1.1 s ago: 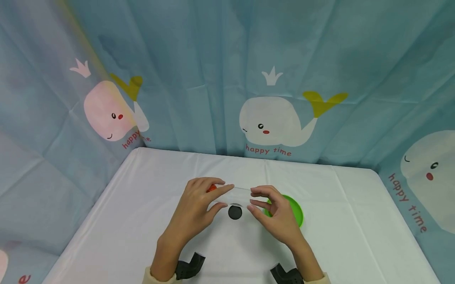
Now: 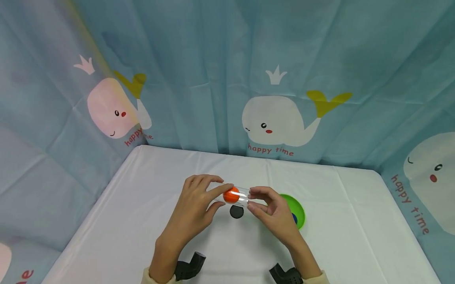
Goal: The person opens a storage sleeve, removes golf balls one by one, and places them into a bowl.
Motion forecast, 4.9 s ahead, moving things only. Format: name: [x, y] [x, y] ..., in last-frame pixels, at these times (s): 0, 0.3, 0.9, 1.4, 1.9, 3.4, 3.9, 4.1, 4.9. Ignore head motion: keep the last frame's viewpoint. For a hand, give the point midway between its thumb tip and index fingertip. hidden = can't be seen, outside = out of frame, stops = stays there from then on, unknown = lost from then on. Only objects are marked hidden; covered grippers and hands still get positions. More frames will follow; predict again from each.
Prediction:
orange golf ball: [231, 194] [249, 198] [253, 198] [265, 193] [283, 190] [293, 198] [291, 200] [290, 201] [287, 207]
right hand: [245, 200] [245, 200] [249, 199] [262, 195] [280, 191] [287, 198] [285, 202] [284, 203] [285, 199]

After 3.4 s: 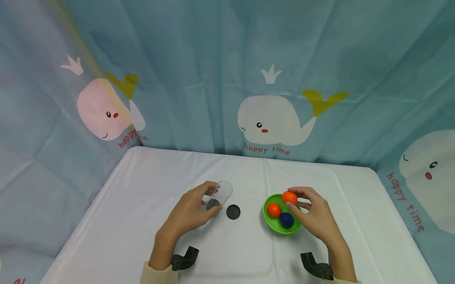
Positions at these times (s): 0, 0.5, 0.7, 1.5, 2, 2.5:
orange golf ball: [289, 199] [287, 201] [287, 201] [283, 207] stops

